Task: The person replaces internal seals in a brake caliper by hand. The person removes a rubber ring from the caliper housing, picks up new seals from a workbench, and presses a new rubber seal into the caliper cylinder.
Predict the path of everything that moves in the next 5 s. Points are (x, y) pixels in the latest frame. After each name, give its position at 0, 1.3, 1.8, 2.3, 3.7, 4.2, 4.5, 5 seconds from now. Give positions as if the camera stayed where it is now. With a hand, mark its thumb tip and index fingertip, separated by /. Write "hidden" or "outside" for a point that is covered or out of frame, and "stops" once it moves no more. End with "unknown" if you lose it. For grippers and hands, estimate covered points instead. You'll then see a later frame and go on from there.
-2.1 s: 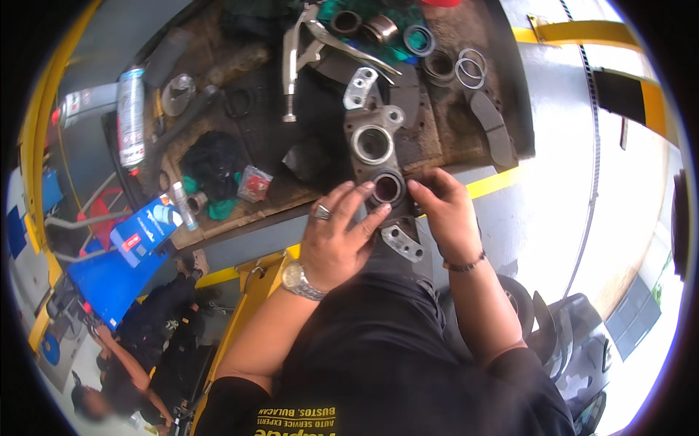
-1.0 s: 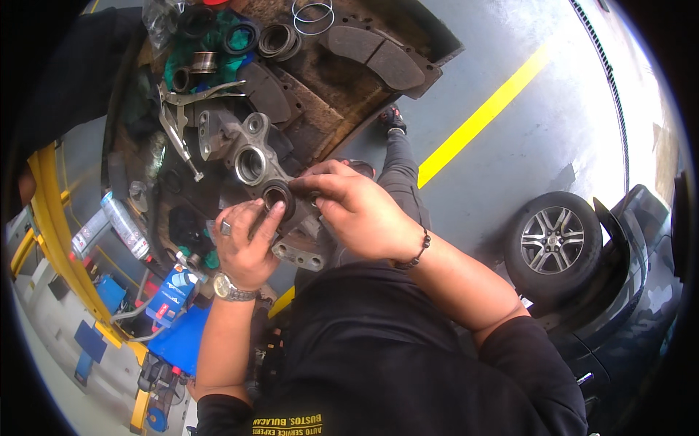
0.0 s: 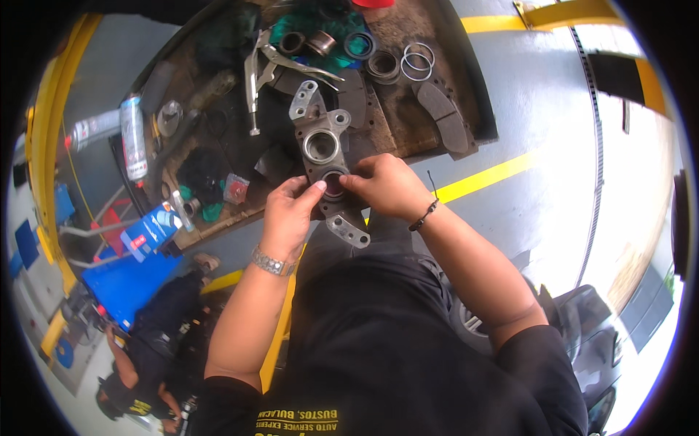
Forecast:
thin metal retaining ring: (416, 66) (391, 77) (320, 188) (339, 185) stops
left hand: (321, 184)/(321, 177) (309, 192)/(300, 180) (313, 185)/(310, 179) (326, 188)/(323, 181) (330, 213)/(308, 188) (328, 212)/(316, 189) (325, 202)/(320, 181) (325, 191)/(321, 176)
right hand: (343, 180)/(359, 176) (403, 102)/(401, 87) (347, 186)/(336, 168) (357, 187)/(361, 175) (359, 192)/(356, 167) (362, 199)/(352, 173) (364, 194)/(352, 171) (362, 190)/(359, 169)

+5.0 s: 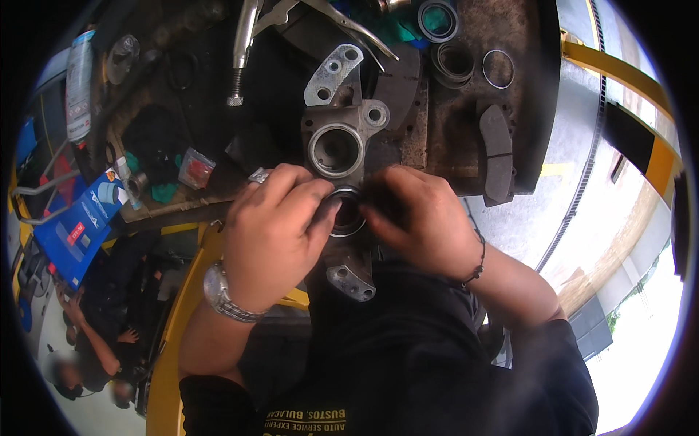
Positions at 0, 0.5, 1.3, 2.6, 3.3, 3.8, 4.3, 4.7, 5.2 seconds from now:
thin metal retaining ring: (345, 213) (348, 215) (341, 208) (350, 217) (371, 218) (347, 219) (350, 222) stops
left hand: (326, 207)/(325, 189) (325, 204)/(327, 189) (315, 198)/(315, 189) (335, 216)/(333, 198) (364, 214)/(356, 195) (352, 224)/(321, 190) (352, 227)/(323, 193) (350, 232)/(345, 205) (348, 231)/(344, 201)
right hand: (373, 214)/(377, 186) (371, 206)/(377, 189) (369, 201)/(386, 193) (371, 198)/(380, 189) (390, 202)/(402, 185) (379, 205)/(384, 183) (378, 222)/(399, 205) (372, 225)/(396, 212) (374, 228)/(389, 206)

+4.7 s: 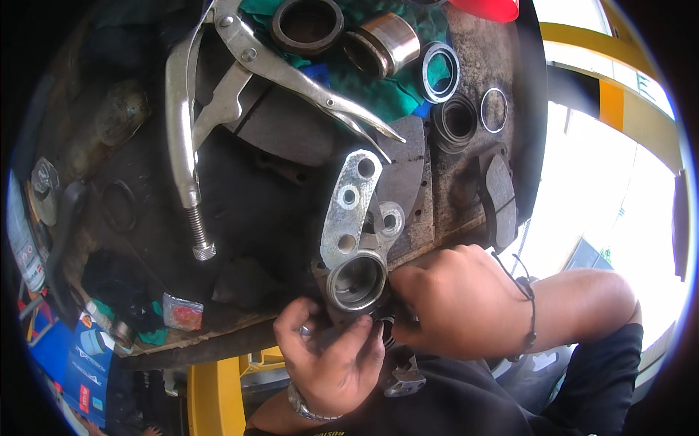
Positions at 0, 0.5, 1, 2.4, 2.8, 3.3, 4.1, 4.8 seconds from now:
thin metal retaining ring: (382, 331) (383, 328) (379, 326) (368, 328) (371, 325) (372, 325) (366, 329) (375, 321)
left hand: (375, 331)/(368, 315) (373, 331)/(366, 313) (369, 334)/(359, 313) (338, 330)/(319, 330) (339, 336)/(319, 325) (339, 340)/(325, 331) (335, 347)/(340, 328) (345, 344)/(331, 314)
right hand: (401, 325)/(418, 301) (405, 327)/(414, 304) (408, 320)/(404, 294) (382, 327)/(367, 302) (375, 331)/(359, 307) (376, 330)/(357, 306) (381, 333)/(361, 303) (400, 327)/(382, 293)

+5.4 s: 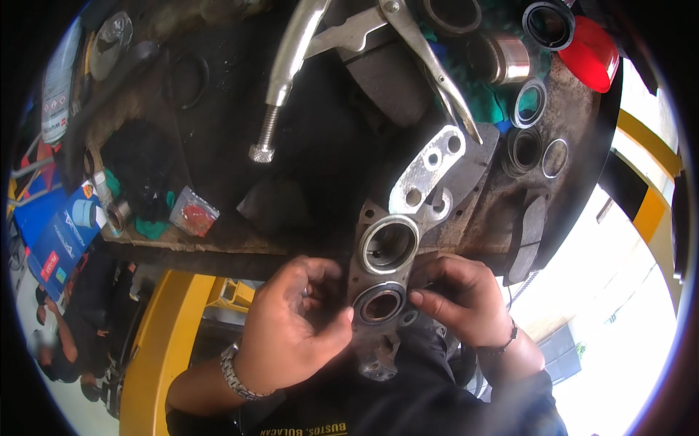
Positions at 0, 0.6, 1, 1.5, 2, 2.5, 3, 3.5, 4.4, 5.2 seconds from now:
thin metal retaining ring: (380, 303) (381, 312) (383, 313) (382, 312) (382, 308) (402, 303) (404, 295) (377, 281) (354, 283) (350, 283)
left hand: (348, 314)/(334, 276) (357, 310)/(333, 292) (365, 306)/(334, 294) (362, 312)/(339, 282) (348, 328)/(342, 270) (355, 350)/(345, 288) (348, 341)/(362, 310) (336, 298)/(345, 301) (322, 280)/(313, 299) (323, 284)/(316, 297)
right hand: (411, 300)/(414, 284) (415, 308)/(419, 294) (415, 307)/(417, 292) (409, 298)/(424, 292) (408, 301)/(419, 287) (416, 322)/(428, 281) (420, 312)/(423, 277) (401, 306)/(403, 294) (395, 292)/(393, 297) (387, 293)/(387, 303)

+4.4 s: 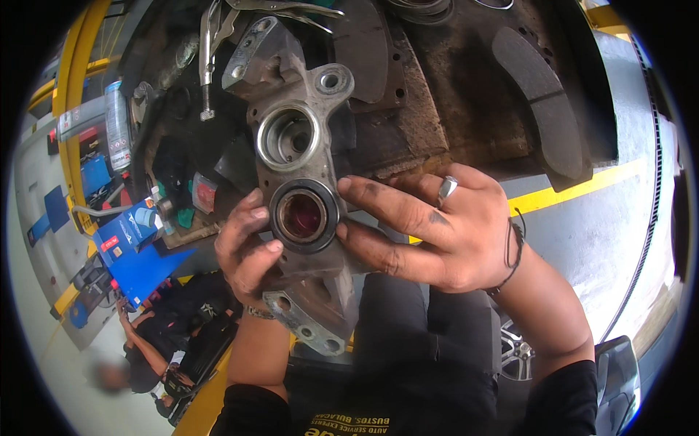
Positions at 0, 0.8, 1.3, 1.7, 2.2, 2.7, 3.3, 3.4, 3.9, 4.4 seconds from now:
thin metal retaining ring: (305, 216) (301, 217) (306, 214) (312, 213) (316, 213) (326, 210) (321, 213) (321, 214) (341, 232) (328, 243)
left hand: (303, 237)/(274, 243) (300, 238)/(280, 243) (288, 262)/(289, 226) (291, 270)/(284, 216) (288, 231)/(287, 224) (310, 227)/(278, 222) (311, 225)/(287, 221) (309, 224)/(289, 219) (321, 246)/(310, 229) (329, 260)/(325, 240)
right hand: (384, 238)/(357, 229) (373, 241)/(345, 235) (381, 240)/(351, 217) (383, 245)/(363, 217) (378, 234)/(346, 213) (386, 250)/(349, 214) (374, 276)/(336, 219) (375, 268)/(336, 223) (392, 243)/(362, 212) (383, 245)/(348, 236)

